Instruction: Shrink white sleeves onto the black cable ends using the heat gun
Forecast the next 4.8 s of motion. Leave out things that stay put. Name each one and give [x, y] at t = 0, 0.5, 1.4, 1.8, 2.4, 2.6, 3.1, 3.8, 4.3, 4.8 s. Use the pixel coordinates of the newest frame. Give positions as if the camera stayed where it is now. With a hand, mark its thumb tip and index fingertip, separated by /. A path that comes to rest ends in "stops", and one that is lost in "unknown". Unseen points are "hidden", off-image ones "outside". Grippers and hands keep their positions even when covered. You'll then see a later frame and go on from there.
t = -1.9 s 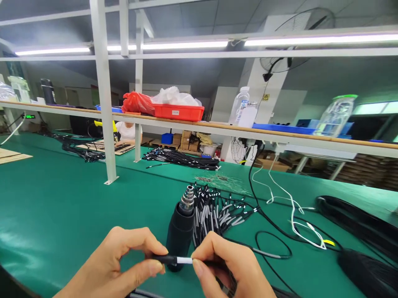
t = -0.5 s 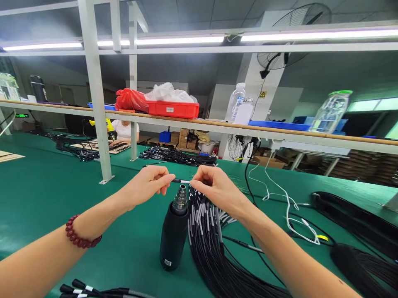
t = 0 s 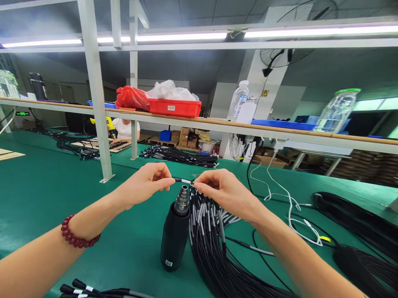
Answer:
left hand: [179, 178]/[170, 185] [180, 176]/[166, 195] [178, 174]/[169, 190] [178, 176]/[167, 189] [178, 175]/[169, 186] [178, 171]/[164, 191] [178, 174]/[170, 189] [179, 177]/[175, 180] [178, 174]/[169, 194] [178, 178]/[176, 180]
right hand: [195, 184]/[195, 192] [197, 186]/[196, 195] [196, 187]/[195, 195] [196, 187]/[194, 195] [196, 187]/[197, 198] [195, 187]/[196, 197] [195, 186]/[197, 199] [196, 188]/[198, 195] [196, 188]/[198, 200] [195, 186]/[198, 194]

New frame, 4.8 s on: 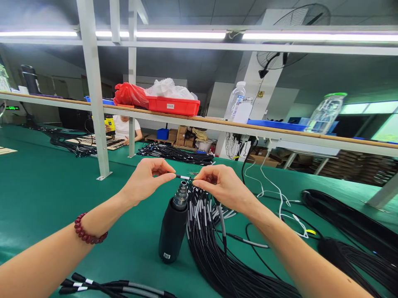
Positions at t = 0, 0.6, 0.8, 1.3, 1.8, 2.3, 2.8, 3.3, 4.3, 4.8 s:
black cable with white and grey sleeves: [185, 177] [186, 179] [185, 181] [187, 188] [185, 181] [185, 179] [186, 178] [215, 164] [227, 200] hidden
black cable with white and grey sleeves: hidden hidden hidden hidden hidden hidden hidden hidden [125, 258] [141, 206]
left hand: [178, 174]/[175, 176] [178, 178]/[175, 177] [178, 178]/[174, 180] [176, 184]/[174, 188] [178, 174]/[172, 183] [179, 175]/[175, 177] [177, 169]/[167, 182] [155, 194]/[150, 201] [112, 254]/[109, 260] [136, 203]/[127, 208]
right hand: [194, 181]/[196, 189] [195, 182]/[200, 195] [195, 182]/[201, 195] [197, 184]/[199, 195] [195, 181]/[199, 193] [194, 179]/[198, 189] [195, 177]/[200, 192] [218, 171]/[215, 175] [226, 197]/[223, 197] [246, 162]/[242, 168]

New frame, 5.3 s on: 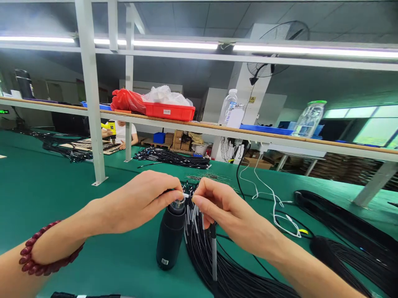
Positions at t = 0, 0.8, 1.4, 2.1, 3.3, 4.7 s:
black cable with white and grey sleeves: [186, 196] [184, 185] [182, 185] stops
left hand: [183, 191]/[174, 204] [176, 178]/[162, 194] [175, 179]/[164, 191] [174, 174]/[165, 194] [173, 180]/[164, 188] [171, 181]/[169, 186]
right hand: [190, 193]/[200, 206] [189, 184]/[198, 193] [188, 184]/[196, 191] [191, 185]/[193, 196] [191, 185]/[192, 193] [191, 184]/[194, 196]

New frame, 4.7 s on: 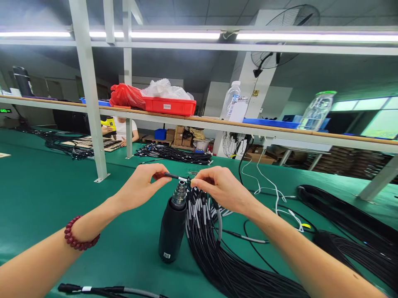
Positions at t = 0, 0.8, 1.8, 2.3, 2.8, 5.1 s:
black cable with white and grey sleeves: [86, 289] [86, 289] [86, 289] [86, 289] [86, 289] [165, 202]
left hand: [171, 177]/[170, 182] [174, 171]/[165, 184] [174, 168]/[161, 188] [174, 171]/[168, 181] [172, 173]/[159, 193] [150, 208]/[142, 209]
right hand: [192, 179]/[196, 192] [193, 181]/[198, 194] [193, 182]/[194, 197] [192, 181]/[195, 191] [193, 187]/[194, 199] [232, 182]/[227, 183]

